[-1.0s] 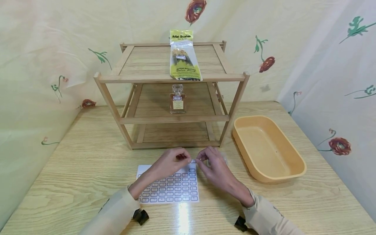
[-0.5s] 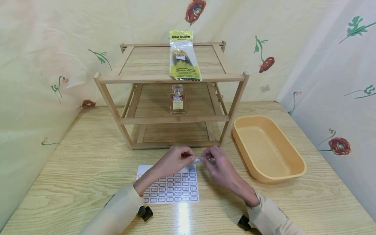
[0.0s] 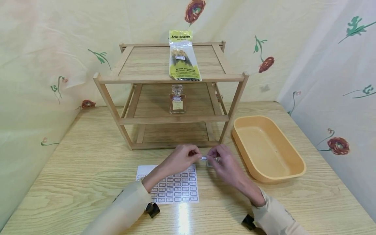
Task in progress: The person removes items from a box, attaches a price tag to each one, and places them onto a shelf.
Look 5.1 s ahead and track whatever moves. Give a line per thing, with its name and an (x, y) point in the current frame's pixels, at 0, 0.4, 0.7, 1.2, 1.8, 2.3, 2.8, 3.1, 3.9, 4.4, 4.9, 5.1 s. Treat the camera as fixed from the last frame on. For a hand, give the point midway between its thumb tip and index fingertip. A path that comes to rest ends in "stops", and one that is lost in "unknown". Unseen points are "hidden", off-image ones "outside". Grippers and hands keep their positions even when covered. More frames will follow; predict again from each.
small white price tag sticker: (203, 158) (208, 158) (210, 158) (214, 159) stops
left hand: (207, 157) (211, 157) (213, 157) (217, 159) stops
right hand: (214, 157) (218, 158) (221, 157) (223, 158) stops

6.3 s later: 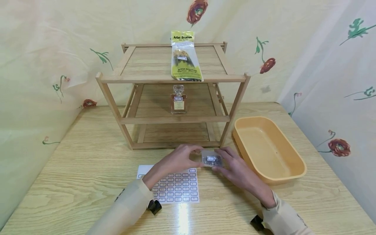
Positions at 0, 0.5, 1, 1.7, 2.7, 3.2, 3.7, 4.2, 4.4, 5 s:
small white price tag sticker: (211, 159) (207, 156) (205, 154) (201, 150) (198, 146) (197, 146) (197, 145) (196, 143) (196, 143) (191, 140)
small clear plastic box of dark pins: (211, 159) (208, 157) (206, 155) (202, 151) (199, 147) (198, 147) (197, 145) (197, 145) (197, 144) (192, 140)
left hand: (210, 157) (195, 154) (181, 150) (163, 142) (129, 128) (120, 123) (122, 120) (124, 117) stops
right hand: (220, 159) (217, 156) (214, 154) (211, 151) (207, 147) (207, 146) (206, 146) (205, 145) (205, 144) (200, 141)

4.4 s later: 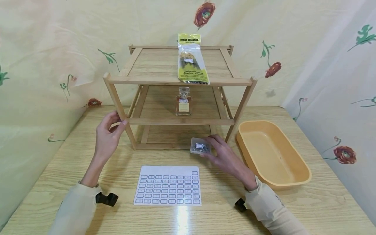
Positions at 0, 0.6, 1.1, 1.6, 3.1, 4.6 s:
small white price tag sticker: (200, 146) (194, 142) (190, 138) (186, 136) (182, 134) (180, 134)
small clear plastic box of dark pins: (200, 146) (195, 142) (191, 139) (188, 138) (183, 135) (181, 134)
right hand: (209, 147) (203, 144) (198, 139) (195, 137) (191, 133) (189, 133)

